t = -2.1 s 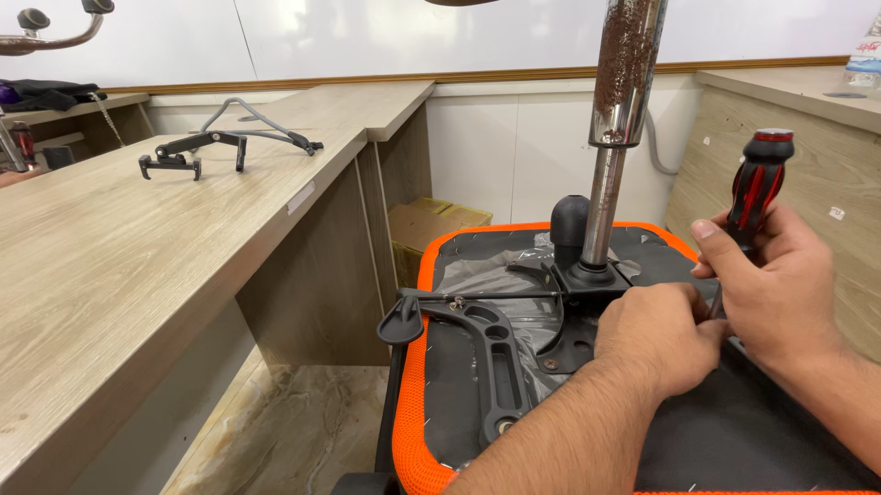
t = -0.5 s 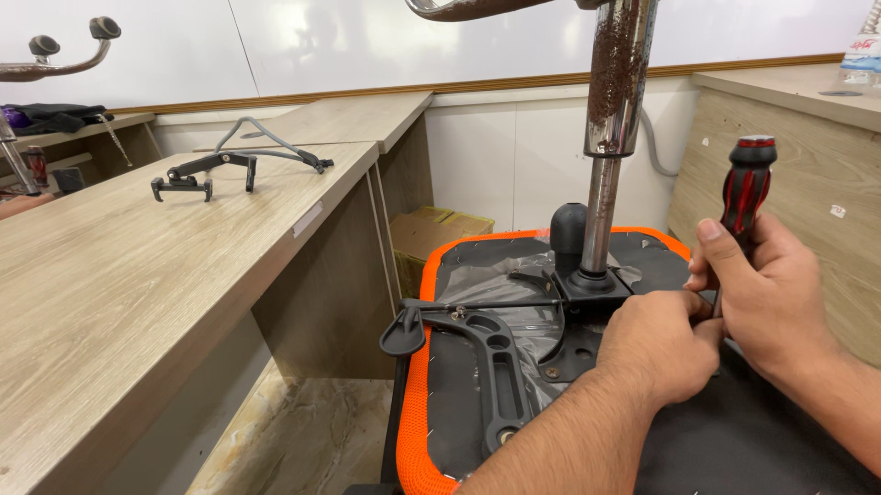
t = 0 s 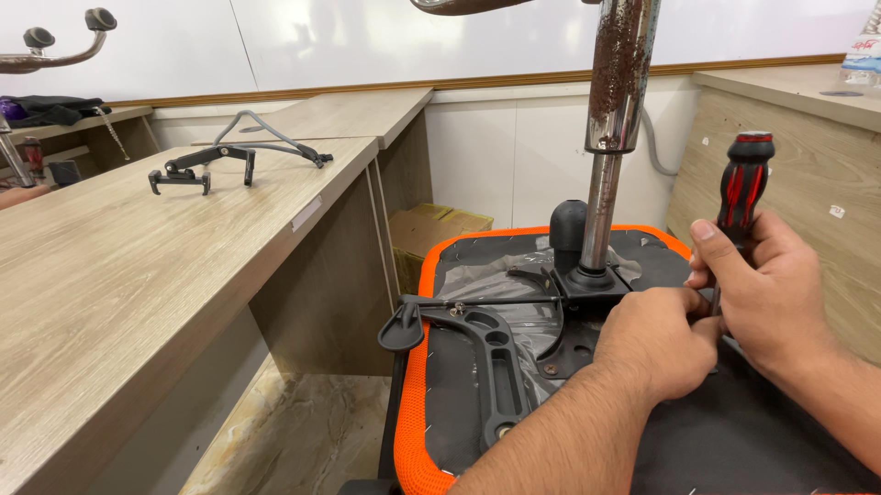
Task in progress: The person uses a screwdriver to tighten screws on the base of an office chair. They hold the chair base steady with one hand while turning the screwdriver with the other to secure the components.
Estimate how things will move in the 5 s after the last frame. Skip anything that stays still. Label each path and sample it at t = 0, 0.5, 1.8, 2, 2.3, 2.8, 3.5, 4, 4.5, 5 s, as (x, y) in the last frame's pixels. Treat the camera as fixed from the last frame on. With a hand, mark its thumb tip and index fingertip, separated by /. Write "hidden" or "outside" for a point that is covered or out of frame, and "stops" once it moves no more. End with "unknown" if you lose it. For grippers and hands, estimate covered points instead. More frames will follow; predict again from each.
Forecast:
left hand: (726, 325)/(715, 320) (723, 324)/(705, 330) (723, 331)/(697, 332) (738, 332)/(720, 330) (739, 352)/(716, 336) (733, 338)/(706, 332) (741, 353)/(710, 336) (725, 334)/(703, 327) (732, 337)/(705, 332) (725, 321)/(709, 317)
right hand: (702, 228)/(707, 240) (702, 235)/(712, 233) (728, 216)/(716, 216) (757, 207)/(712, 220) (755, 205)/(710, 220) (747, 207)/(727, 213) (768, 190)/(717, 212) (739, 196)/(725, 212) (748, 193)/(705, 208) (732, 194)/(709, 212)

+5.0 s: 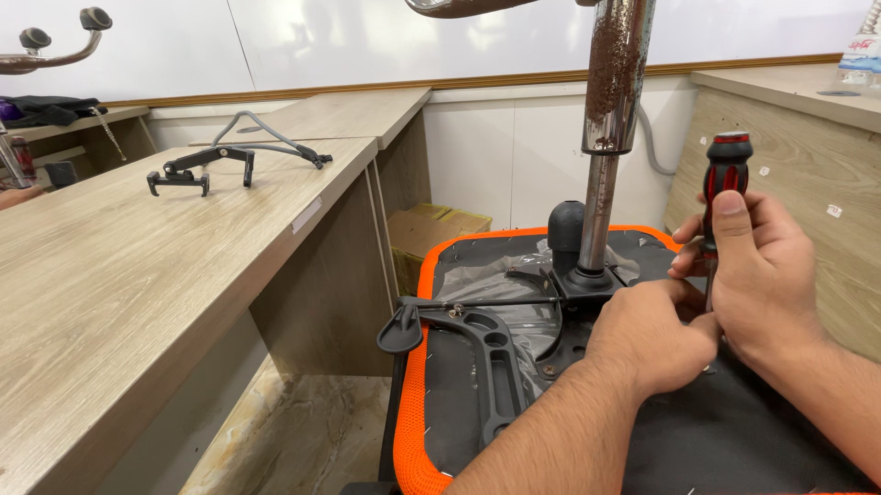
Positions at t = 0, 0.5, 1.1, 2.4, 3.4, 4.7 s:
red and black screwdriver: (716, 232) (717, 232) (732, 242) (780, 240) (730, 256) (813, 245)
left hand: (723, 321)/(707, 317) (719, 321)/(691, 322) (718, 346)/(700, 335) (686, 337)/(694, 317) (689, 331)/(685, 311) (716, 346)/(712, 325)
right hand: (730, 195)/(707, 212) (719, 200)/(713, 210) (705, 205)/(703, 210) (770, 194)/(753, 209) (718, 215)/(706, 238) (835, 189)/(800, 217)

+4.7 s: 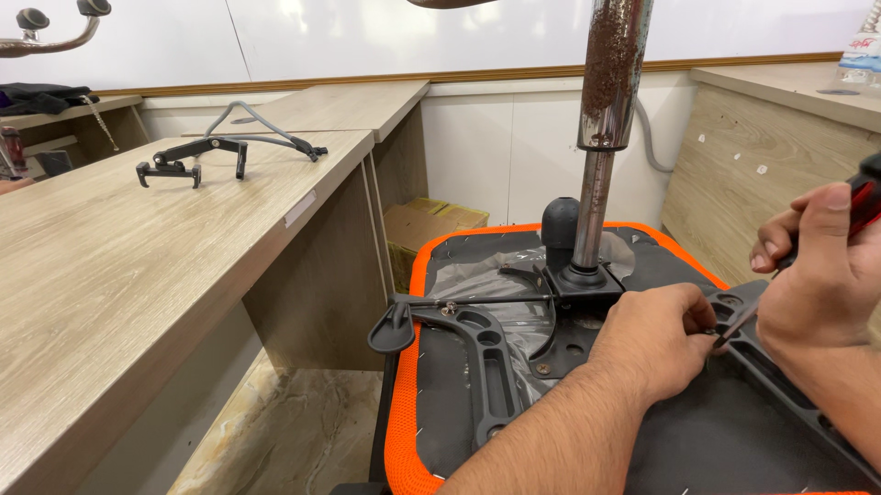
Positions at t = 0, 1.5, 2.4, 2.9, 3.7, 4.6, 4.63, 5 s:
red and black screwdriver: (812, 245) (754, 220) (755, 223) (759, 223) (766, 225) (747, 227) stops
left hand: (712, 345)/(709, 324) (718, 351)/(702, 323) (735, 361)/(719, 329) (725, 355)/(717, 322) (722, 354)/(716, 322) (699, 350)/(694, 323) (699, 350)/(695, 323) (696, 357)/(692, 326)
right hand: (836, 188)/(800, 216) (717, 175)/(736, 182) (767, 169)/(743, 192) (780, 169)/(753, 196) (805, 172)/(754, 199) (759, 186)/(738, 195) (758, 187)/(737, 196) (743, 191)/(735, 207)

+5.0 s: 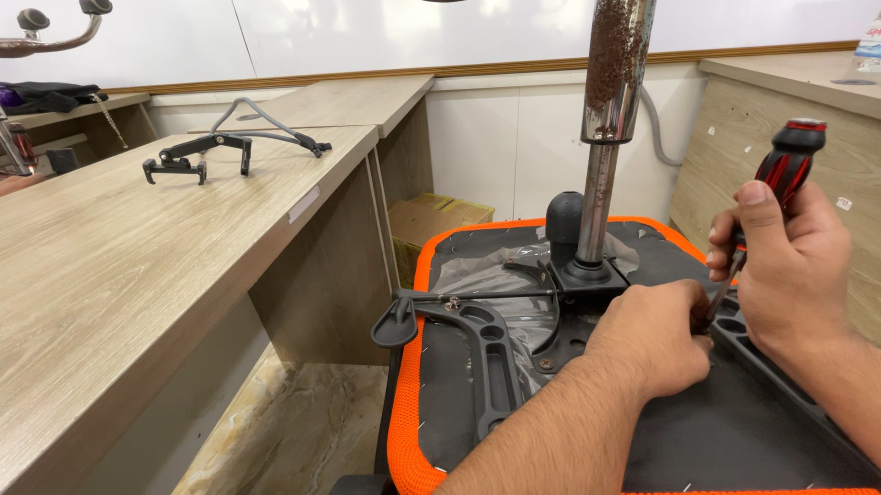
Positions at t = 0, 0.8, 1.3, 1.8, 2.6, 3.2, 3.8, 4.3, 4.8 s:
red and black screwdriver: (754, 221) (739, 226) (731, 223) (736, 226) (743, 226) (731, 226) (730, 226) (739, 227) (726, 224)
left hand: (703, 353)/(699, 322) (719, 356)/(697, 338) (724, 352)/(705, 337) (728, 344)/(709, 328) stops
right hand: (752, 184)/(744, 200) (710, 206)/(740, 202) (715, 208)/(729, 202) (740, 202)/(714, 202) (757, 200)/(714, 214) (740, 204)/(716, 209) (715, 212)/(726, 206) (719, 208)/(729, 208) (733, 204)/(710, 203)

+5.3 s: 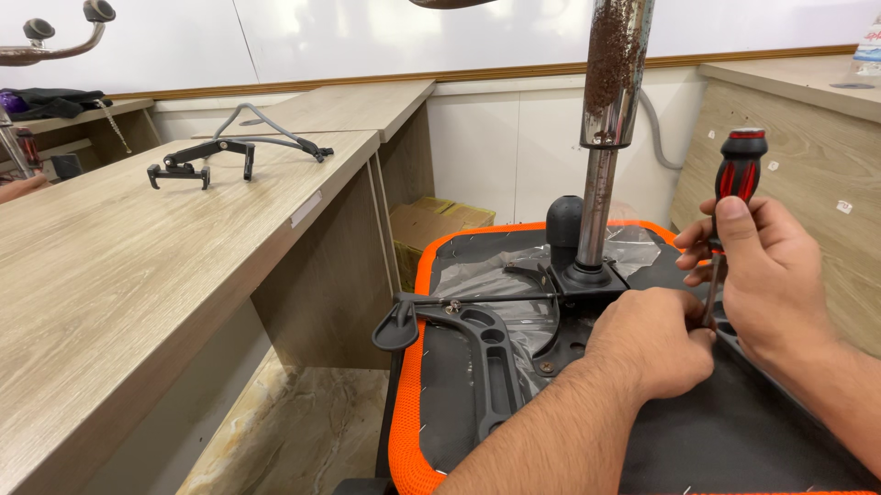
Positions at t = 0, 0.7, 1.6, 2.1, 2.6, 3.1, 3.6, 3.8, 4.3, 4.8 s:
right hand: (728, 199)/(711, 208) (733, 207)/(706, 213) (706, 220)/(719, 213) (706, 223)/(710, 221) (746, 207)/(709, 212) (727, 215)/(709, 212) (720, 213)/(737, 204) (752, 204)/(716, 210) (704, 221)/(726, 217) (727, 213)/(705, 215)

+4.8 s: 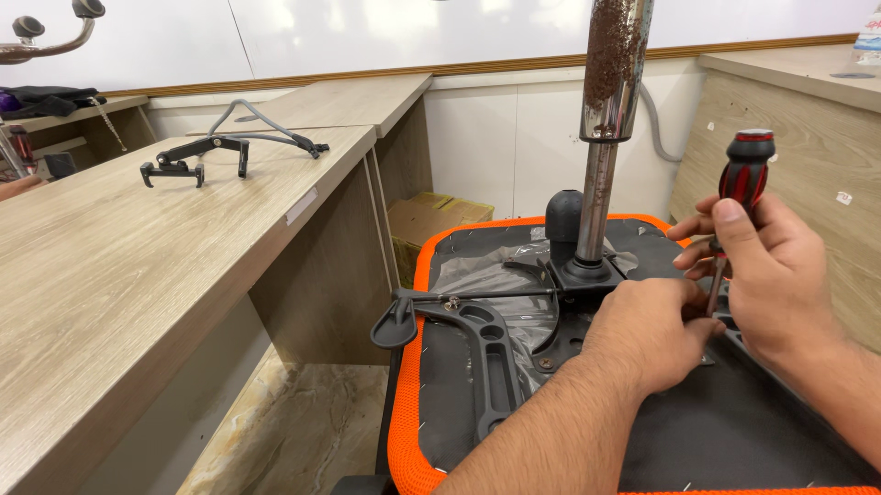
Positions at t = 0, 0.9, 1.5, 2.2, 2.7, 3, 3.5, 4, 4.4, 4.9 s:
red and black screwdriver: (727, 230) (725, 228) (718, 231) (723, 232) (718, 232) (724, 233) (727, 234) (720, 234) (716, 235) (708, 236)
left hand: (717, 332)/(707, 318) (717, 326)/(713, 315) (716, 328)/(705, 319) (711, 347)/(696, 317) (717, 335)/(704, 325) (719, 330)/(710, 321) (715, 328)/(701, 322) (721, 318)/(707, 315) (710, 344)/(706, 315) (700, 347)/(702, 317)
right hand: (725, 205)/(703, 206) (734, 207)/(705, 208) (703, 216)/(712, 209) (744, 205)/(722, 208) (719, 208)/(707, 211) (745, 207)/(701, 210) (706, 222)/(713, 218) (724, 215)/(702, 213) (722, 213)/(704, 214) (713, 218)/(702, 218)

